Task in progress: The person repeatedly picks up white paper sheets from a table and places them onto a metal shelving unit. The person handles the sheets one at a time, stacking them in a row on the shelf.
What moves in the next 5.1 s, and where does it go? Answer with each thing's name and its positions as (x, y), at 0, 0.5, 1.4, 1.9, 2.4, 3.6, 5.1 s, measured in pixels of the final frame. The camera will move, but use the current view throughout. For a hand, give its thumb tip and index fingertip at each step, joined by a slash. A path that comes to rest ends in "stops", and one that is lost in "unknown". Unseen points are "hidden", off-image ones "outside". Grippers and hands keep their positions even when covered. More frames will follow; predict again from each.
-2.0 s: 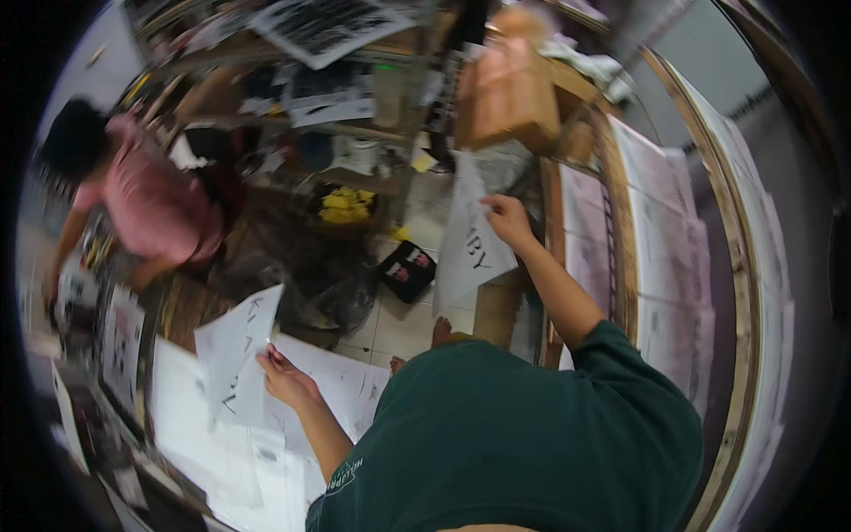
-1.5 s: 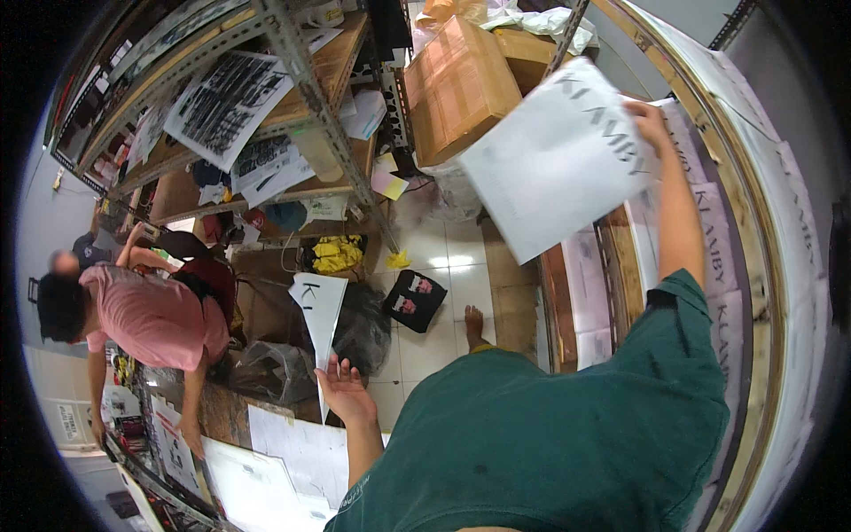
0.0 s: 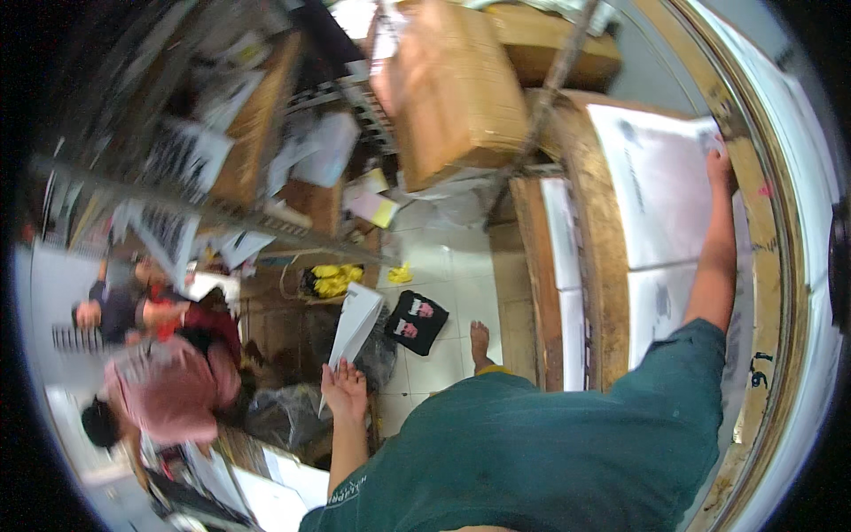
white KLAMBY printed sheet: (658, 186) outside outside outside outside hidden hidden
white KLAMBY printed sheet: (352, 330) (329, 393) (334, 388) (355, 333) (362, 339) (356, 342) (362, 372)
left hand: (323, 366)/(336, 363) (318, 397)/(330, 389) (343, 439)/(355, 427) (366, 481)/(350, 495) (368, 478)/(352, 496) (364, 479)/(351, 495) (358, 495)/(348, 498)
right hand: (719, 151)/(722, 135) (416, 187)/(386, 182) (342, 378)/(338, 367) (367, 318)/(357, 309) (369, 321)/(358, 311) (349, 327)/(336, 311) (361, 352)/(350, 334)

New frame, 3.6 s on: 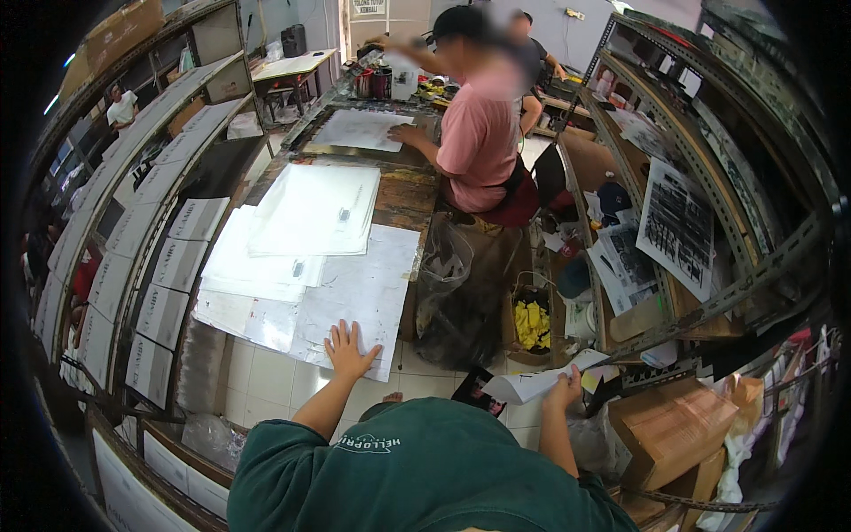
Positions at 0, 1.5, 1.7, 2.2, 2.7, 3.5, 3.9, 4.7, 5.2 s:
white KLAMBY printed sheet: (548, 380) (530, 387) stops
left hand: (379, 349)/(353, 324) (361, 338)/(355, 322) stops
right hand: (561, 376)/(573, 365) (554, 391)/(568, 383) (553, 390)/(567, 382) (556, 383)/(569, 374) (553, 384)/(567, 374) (552, 385)/(566, 375) (551, 385)/(565, 375) (553, 388)/(566, 378) (553, 390)/(567, 382)

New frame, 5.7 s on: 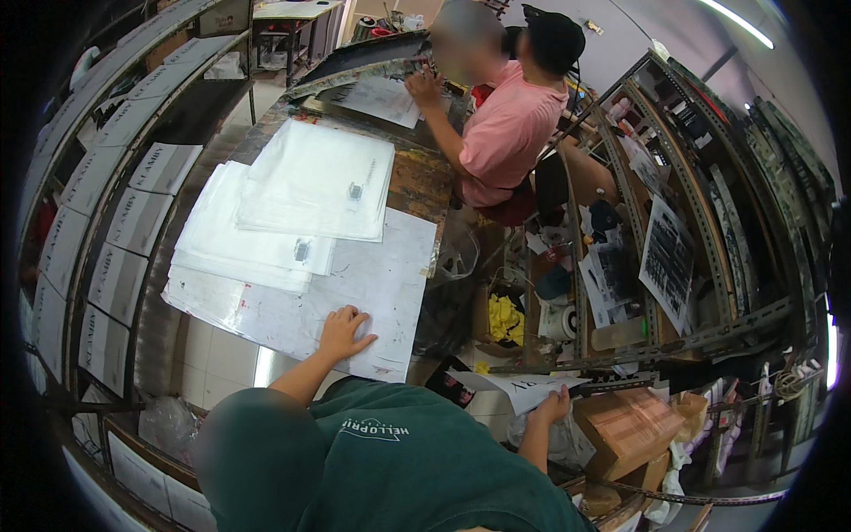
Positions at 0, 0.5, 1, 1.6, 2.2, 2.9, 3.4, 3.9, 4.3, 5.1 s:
white KLAMBY printed sheet: (524, 388) (522, 385) (529, 383) (535, 388) (539, 394) (530, 426) (557, 507) outside outside (556, 521)
white KLAMBY printed sheet: (379, 100) (379, 100) (379, 100) (379, 100) (359, 198) (639, 386) (543, 416) (494, 413) (496, 415) (525, 399)
left hand: (373, 337)/(366, 318) (372, 335)/(364, 316) (354, 271)/(350, 263) (331, 236)/(349, 239) (364, 244)/(368, 247) (525, 376)/(527, 384) (486, 396)/(482, 392) (464, 401)/(461, 395) (472, 402)/(469, 396) (493, 386)/(493, 383)
right hand: (552, 392)/(562, 385) (550, 389)/(561, 381) (553, 388)/(564, 379) (557, 395)/(570, 384) (558, 410)/(570, 401) (539, 447)/(547, 437) outside outside outside outside

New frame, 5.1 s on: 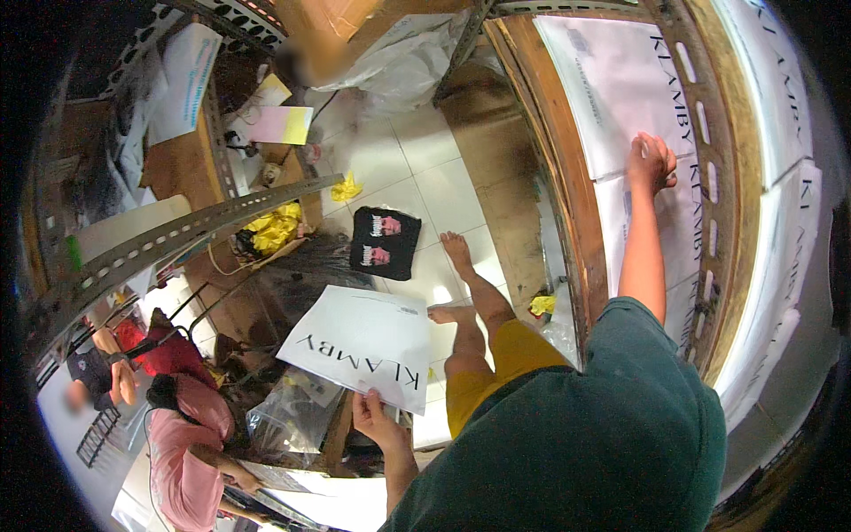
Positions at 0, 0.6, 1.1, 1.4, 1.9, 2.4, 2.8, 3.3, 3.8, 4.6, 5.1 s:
white KLAMBY printed sheet: (362, 343) (345, 452) (376, 518) (374, 497) (365, 483) (363, 469) (390, 468) (424, 462) (505, 377) (662, 208) (659, 211)
white KLAMBY printed sheet: hidden hidden hidden hidden outside outside outside outside outside (451, 378) (460, 374)
left hand: (374, 392)/(369, 383) (392, 412)/(388, 404) (385, 473)/(356, 476) (400, 487)/(382, 489) (403, 484)/(387, 487) (366, 511)/(359, 500) (337, 511)/(332, 488) (353, 507)/(357, 501) (404, 508)/(406, 495) (448, 406)/(451, 397) (447, 403)/(451, 396)
right hand: (637, 141)/(642, 136) (375, 382)/(362, 378) (370, 451)/(366, 454) (349, 459)/(346, 459) (338, 461)/(329, 459) (346, 449)/(323, 446) (399, 450)/(369, 449) (476, 415)/(438, 411) (599, 307)/(590, 293) (728, 221)/(729, 216) (724, 222)/(730, 216)

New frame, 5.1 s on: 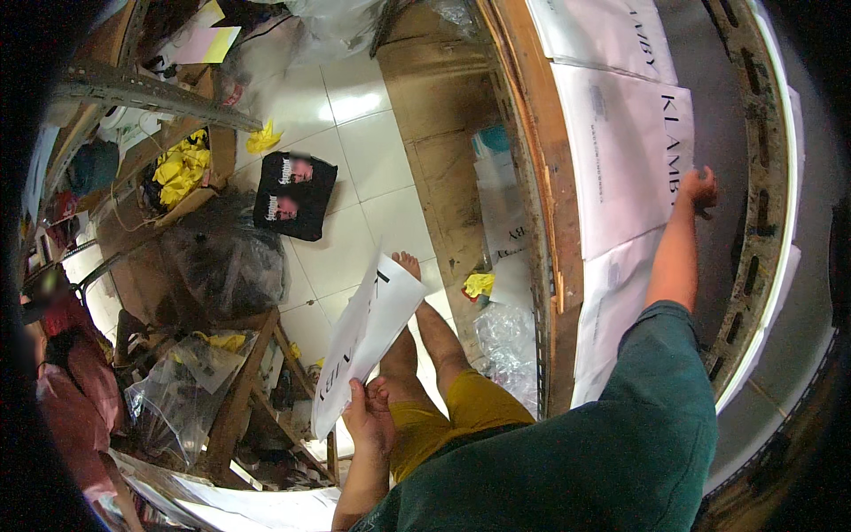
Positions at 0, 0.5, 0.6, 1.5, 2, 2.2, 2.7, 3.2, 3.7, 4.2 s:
white KLAMBY printed sheet: (366, 332) (362, 375) (354, 392) outside outside (370, 525) (364, 505) (439, 496) (442, 507) (486, 453)
left hand: (352, 382)/(358, 373) (327, 401)/(340, 386) (317, 395)/(330, 381) outside/(380, 506) outside/(345, 530) outside/(340, 531) outside/(297, 527) (250, 521)/(245, 504) outside outside
right hand: (696, 172)/(701, 167) (564, 210)/(583, 189) (493, 267)/(516, 234) (342, 383)/(314, 372) (316, 476)/(301, 475) (325, 472)/(299, 462) (391, 431)/(360, 411) (518, 427)/(507, 409) (481, 418)/(466, 412) (575, 373)/(576, 361)

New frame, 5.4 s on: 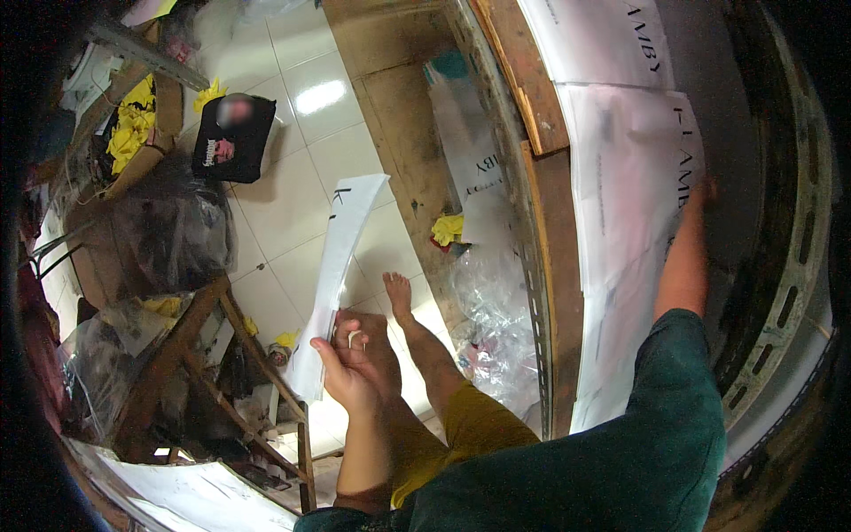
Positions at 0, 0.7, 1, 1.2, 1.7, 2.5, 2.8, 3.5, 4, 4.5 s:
white KLAMBY printed sheet: (632, 186) (656, 213) (656, 213) (656, 213) (656, 213) hidden hidden hidden hidden hidden
white KLAMBY printed sheet: (335, 273) (342, 295) outside outside outside (446, 525) (419, 528) (435, 520) (475, 516) outside
left hand: (312, 343)/(327, 317) (308, 394)/(324, 358) (341, 489)/(357, 456) outside/(383, 516) outside outside outside outside outside outside
right hand: (701, 174)/(704, 172) (592, 223)/(594, 204) (376, 486)/(359, 448) outside/(370, 520) (512, 488)/(529, 491) (417, 352)/(400, 335) (368, 376)/(343, 362) (459, 345)/(447, 331) (459, 343)/(448, 337) (506, 365)/(490, 357)

